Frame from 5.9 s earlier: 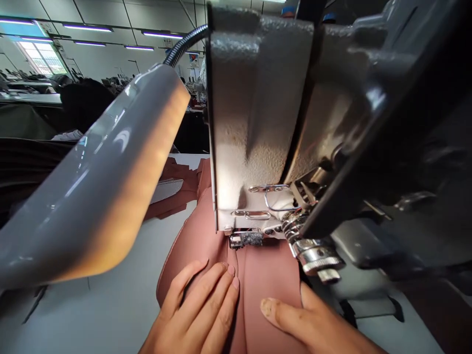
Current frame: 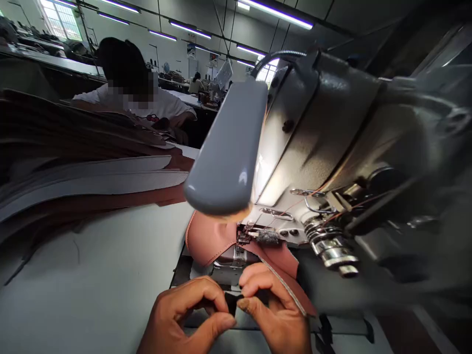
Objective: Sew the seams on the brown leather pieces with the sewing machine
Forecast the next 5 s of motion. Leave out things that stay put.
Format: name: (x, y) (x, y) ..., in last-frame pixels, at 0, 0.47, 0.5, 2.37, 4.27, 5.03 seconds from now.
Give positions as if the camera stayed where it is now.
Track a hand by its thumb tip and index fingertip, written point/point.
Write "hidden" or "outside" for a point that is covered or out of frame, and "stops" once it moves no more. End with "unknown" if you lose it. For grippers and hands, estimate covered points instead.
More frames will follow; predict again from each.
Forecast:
brown leather panel: (225, 238) (225, 238) (225, 238) (229, 233) (219, 210) (219, 210)
small black fabric tab: (232, 301) (230, 315) (230, 316) hidden hidden hidden
left hand: (223, 309)/(220, 321) (219, 318)/(220, 333) (219, 319)/(220, 333) (216, 264)/(233, 237) unknown
right hand: (239, 298)/(247, 302) (252, 267)/(241, 258) (251, 266)/(240, 257) (247, 305)/(230, 297) unknown

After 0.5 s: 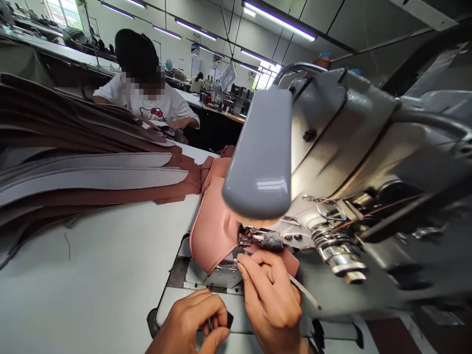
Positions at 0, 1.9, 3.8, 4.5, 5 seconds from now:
brown leather panel: (221, 231) (233, 235) (222, 211) stops
left hand: (218, 323)/(218, 337) (217, 266)/(236, 239) unknown
right hand: (252, 270)/(242, 260) (245, 309)/(229, 300) unknown

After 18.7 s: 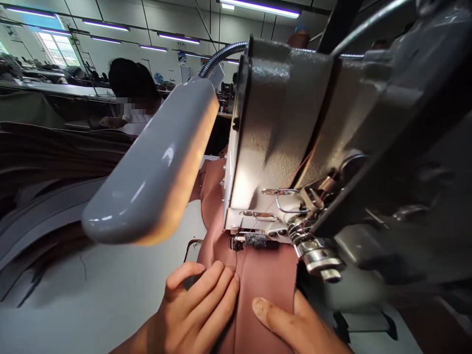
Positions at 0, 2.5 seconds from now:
left hand: (218, 321)/(236, 289) (231, 297)/(240, 284)
right hand: (256, 299)/(255, 285) (268, 288)/(253, 258)

